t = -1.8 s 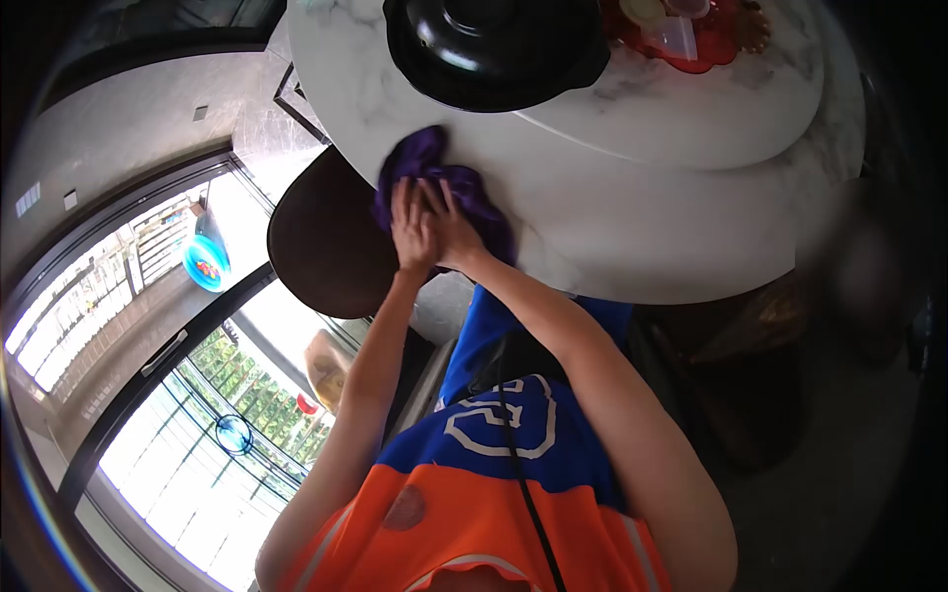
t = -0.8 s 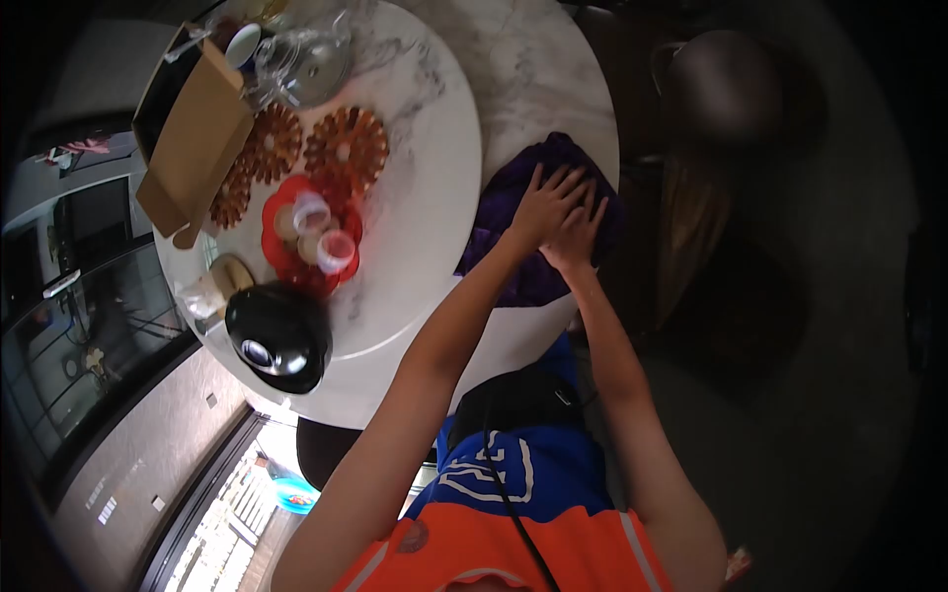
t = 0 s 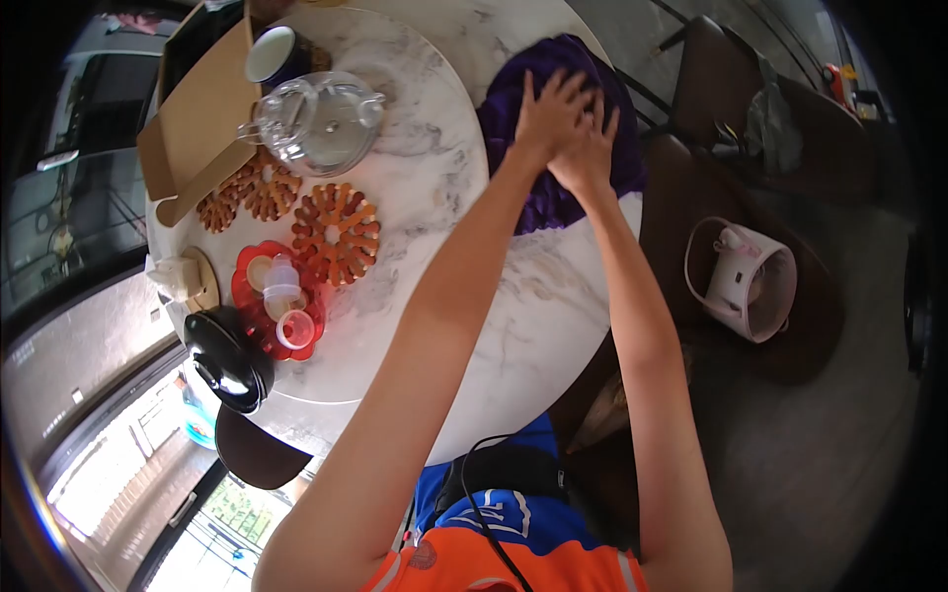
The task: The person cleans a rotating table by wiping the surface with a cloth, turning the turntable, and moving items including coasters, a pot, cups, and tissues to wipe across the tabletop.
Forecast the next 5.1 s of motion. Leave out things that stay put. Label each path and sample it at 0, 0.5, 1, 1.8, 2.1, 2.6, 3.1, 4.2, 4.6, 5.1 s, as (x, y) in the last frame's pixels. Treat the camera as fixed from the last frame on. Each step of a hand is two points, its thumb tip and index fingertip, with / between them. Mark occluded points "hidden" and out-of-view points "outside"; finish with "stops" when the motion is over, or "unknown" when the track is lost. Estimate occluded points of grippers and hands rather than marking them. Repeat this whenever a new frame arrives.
purple cloth: (560, 133) (552, 279) (520, 71) (549, 69) (572, 152) (507, 27) outside outside outside outside
amber cup with white spoon: outside outside outside outside outside outside outside outside (488, 4) (491, 5)
left hand: (589, 117)/(590, 89) (569, 308)/(581, 275) (514, 31)/(500, 15) (602, 80)/(582, 49) (629, 161)/(601, 124) outside outside (502, 0)/(509, 2) (524, 18)/(510, 22) (548, 16)/(530, 12)
right hand: (539, 137)/(564, 94) (525, 313)/(557, 274) (497, 75)/(484, 33) (572, 112)/(562, 67) (601, 199)/(584, 155) (509, 32)/outside outside outside outside outside

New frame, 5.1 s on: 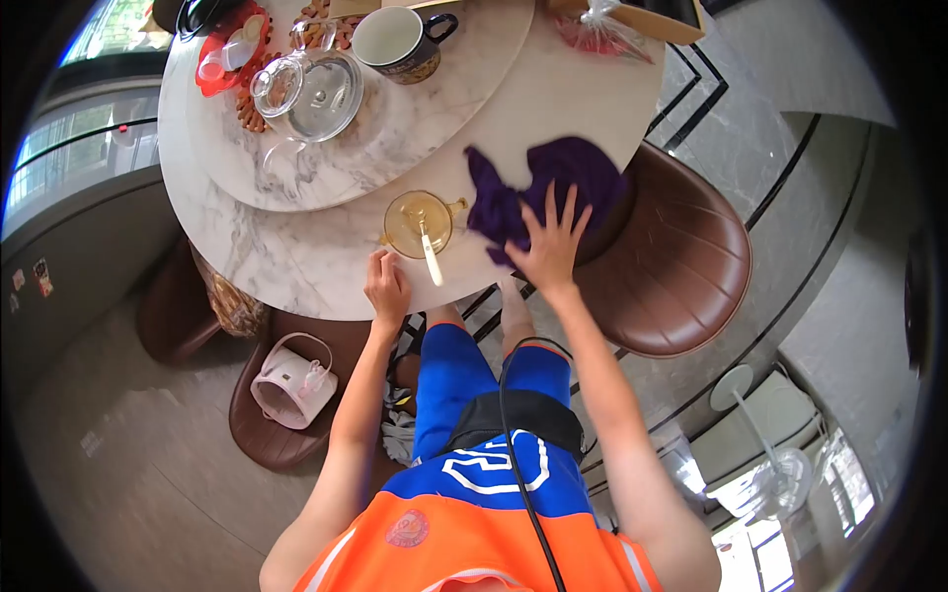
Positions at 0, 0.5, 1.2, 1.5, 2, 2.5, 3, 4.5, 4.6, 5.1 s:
purple cloth: (548, 192) (556, 134) (541, 119) (539, 136) (538, 171) (512, 186) (564, 170) (556, 129) (555, 87) (583, 97)
clear plastic bag with red contents: (600, 31) (600, 31) (600, 31) (600, 31) (600, 31) (600, 31) (600, 31) (436, 227) (439, 227) (453, 229)
left hand: (393, 269)/(396, 254) (395, 269)/(397, 255) (389, 267)/(394, 255) (379, 247)/(368, 226) (384, 239)/(383, 226) (340, 252)/(344, 238) (530, 121)/(534, 77) (444, 258)/(444, 235) (445, 258)/(447, 233) (583, 159)/(550, 130)
right hand: (510, 243)/(519, 201) (506, 135)/(519, 96) (485, 130)/(499, 94) (526, 136)/(537, 95) (509, 207)/(538, 178) (501, 184)/(513, 143) (502, 188)/(525, 150) (539, 132)/(539, 87) (533, 87)/(529, 45) (589, 117)/(572, 75)

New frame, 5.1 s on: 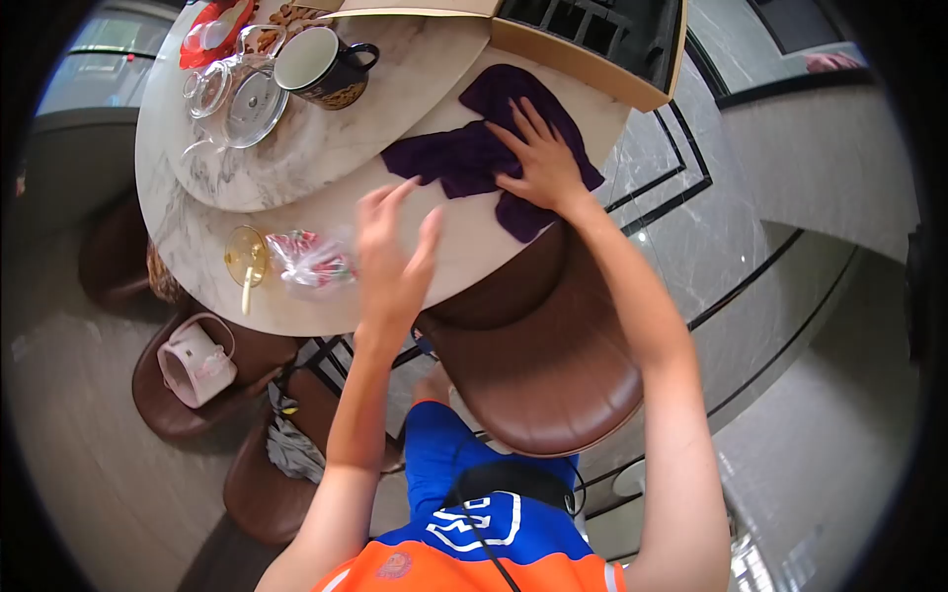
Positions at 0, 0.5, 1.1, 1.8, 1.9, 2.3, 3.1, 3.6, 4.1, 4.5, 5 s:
purple cloth: (496, 151) (530, 151) (526, 152) (570, 118) (576, 113) (600, 96) (549, 118) (545, 112) (564, 100) (576, 83) outside
open cardboard box with black foam insert: (585, 41) (618, 14) (677, 22) (580, 79) (513, 121) (345, 331) (175, 295) (187, 264) (174, 260) (179, 270) (179, 270)
left hand: (437, 220)/(409, 180) (604, 46)/(550, 60) (620, 33)/(575, 39) outside/(419, 386) (443, 498)/(426, 391) (413, 590)/(399, 525) (164, 366)/(177, 374) (191, 305)/(212, 315) (184, 304)/(182, 335) (611, 98)/(580, 66) outside
right hand: (498, 175)/(488, 124) (537, 204)/(524, 148) (550, 196)/(528, 144) (619, 44)/(614, 13) (597, 22)/outside (587, 143)/(580, 105) (536, 158)/(518, 115) (530, 155)/(514, 115) (535, 151)/(516, 106) (559, 104)/(541, 74) outside

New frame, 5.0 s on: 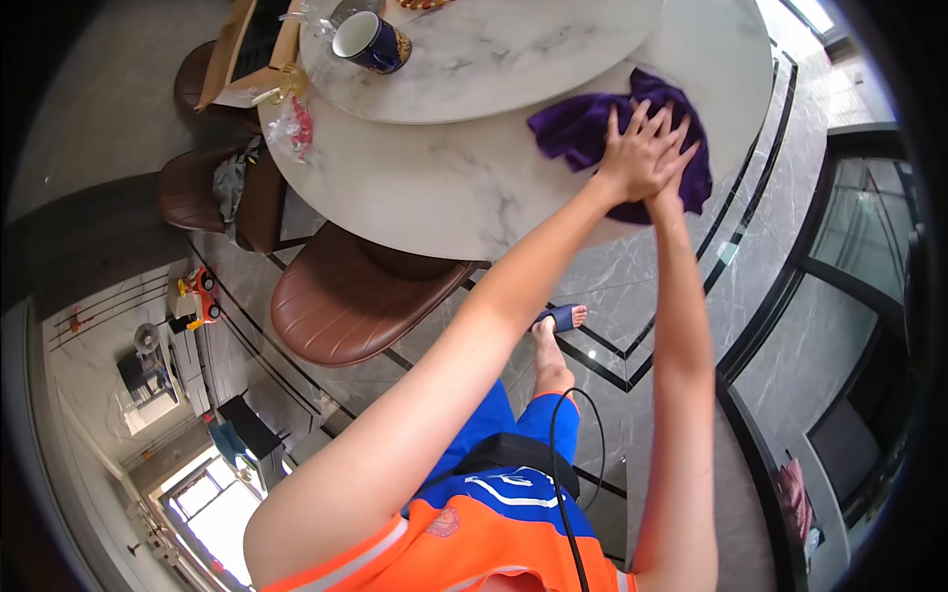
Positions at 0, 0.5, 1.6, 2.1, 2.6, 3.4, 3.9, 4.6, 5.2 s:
purple cloth: (630, 145) (570, 166) outside outside (680, 124) (380, 170) (600, 130) (451, 9) (384, 43)
dark blue mug with white interior: (370, 43) (370, 43) (370, 43) (370, 43) (370, 43) (370, 43) (370, 43) (368, 38) outside
left hand: (677, 168)/(679, 131) (562, 211)/(566, 161) (745, 2)/outside outside (712, 164)/(687, 119) (385, 170)/(362, 164) (450, 45)/(414, 64) (360, 53)/(376, 65) (356, 4)/(375, 14)
right hand: (633, 142)/(637, 107) (542, 175)/(553, 140) outside outside (667, 156)/(649, 124) (369, 195)/(346, 179) (637, 146)/(617, 120) (422, 45)/(410, 22) (362, 79)/(351, 51)

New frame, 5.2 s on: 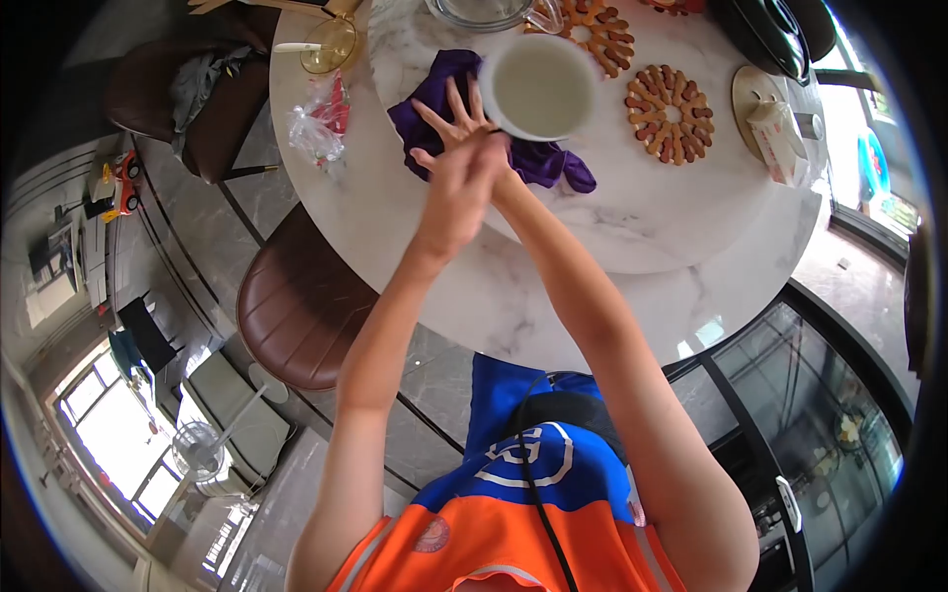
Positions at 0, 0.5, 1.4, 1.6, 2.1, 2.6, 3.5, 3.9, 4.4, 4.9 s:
purple cloth: (467, 121) (484, 123) (486, 123) (480, 123) (504, 103) (541, 172) (745, 173) (746, 206) (747, 213) (745, 201)
dark blue mug with white interior: (538, 89) (669, 152) (632, 111) (654, 119) stops
round wooden trivet: (670, 114) (670, 114) (670, 114) (670, 114) (670, 114) (670, 114) (670, 114) (707, 99) (707, 120) (555, 222)
left hand: (498, 140)/(505, 158) (644, 157)/(626, 175) (602, 124)/(595, 137) (592, 128)/(584, 112) (424, 57)/(428, 32) (442, 71)/(426, 48) (449, 95)/(438, 70) (733, 185)/(750, 163) (749, 179)/(765, 122) (592, 276)/(614, 229)
right hand: (418, 157)/(420, 104) (440, 184)/(448, 123) (438, 178)/(450, 115) (440, 173)/(455, 114) (448, 104)/(465, 64) (492, 208)/(500, 161) (722, 171)/(742, 154) (710, 233)/(732, 203) (706, 228)/(732, 198) (704, 199)/(728, 165)

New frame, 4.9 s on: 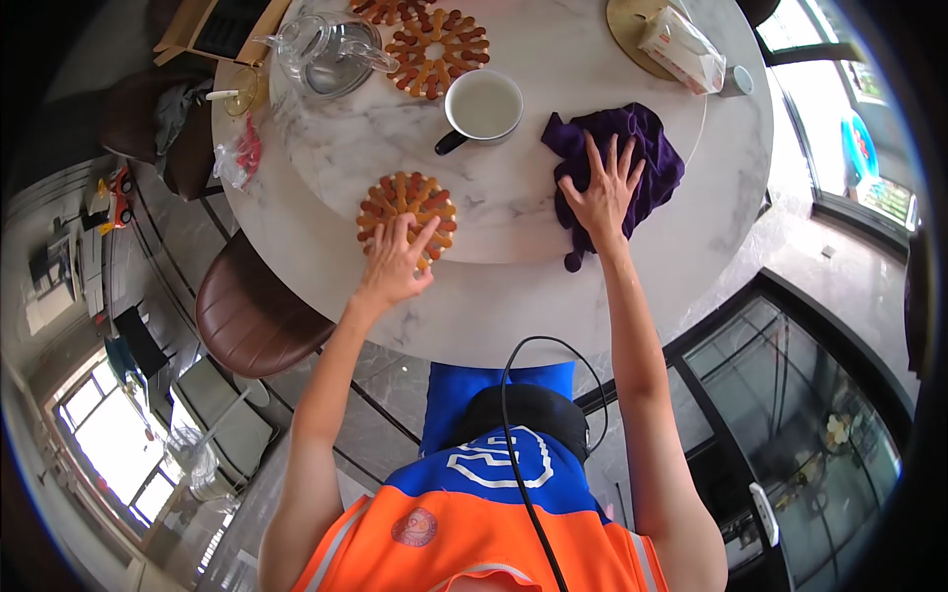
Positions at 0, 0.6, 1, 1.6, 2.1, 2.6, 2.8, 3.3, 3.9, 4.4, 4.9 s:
purple cloth: (615, 170) (595, 137) (570, 65) (621, 146) (553, 190) (561, 200) (603, 168) (614, 161) (510, 185) (506, 187) (573, 93)
dark blue mug with white interior: (483, 107) (483, 107) (483, 107) (483, 107) (483, 107) (483, 112) (482, 108) (371, 184) (299, 251) (312, 265) (312, 265)
left hand: (431, 267)/(440, 220) (533, 202)/(516, 167) (530, 202)/(519, 165) (529, 201)/(519, 166) (495, 212)/(484, 198) (449, 142)/(434, 138) (451, 143)/(438, 153) (330, 234)/(348, 231) (291, 283)/(296, 300) (389, 283)/(377, 269) (489, 205)/(476, 176)
right hand: (562, 177)/(586, 135) (541, 124)/(538, 79) (527, 64)/(534, 28) (594, 133)/(600, 92) (492, 224)/(499, 191) (547, 200)/(560, 167) (601, 148)/(622, 124) (604, 143)/(627, 123) (469, 207)/(461, 170) (458, 217)/(480, 164) (563, 95)/(554, 58)

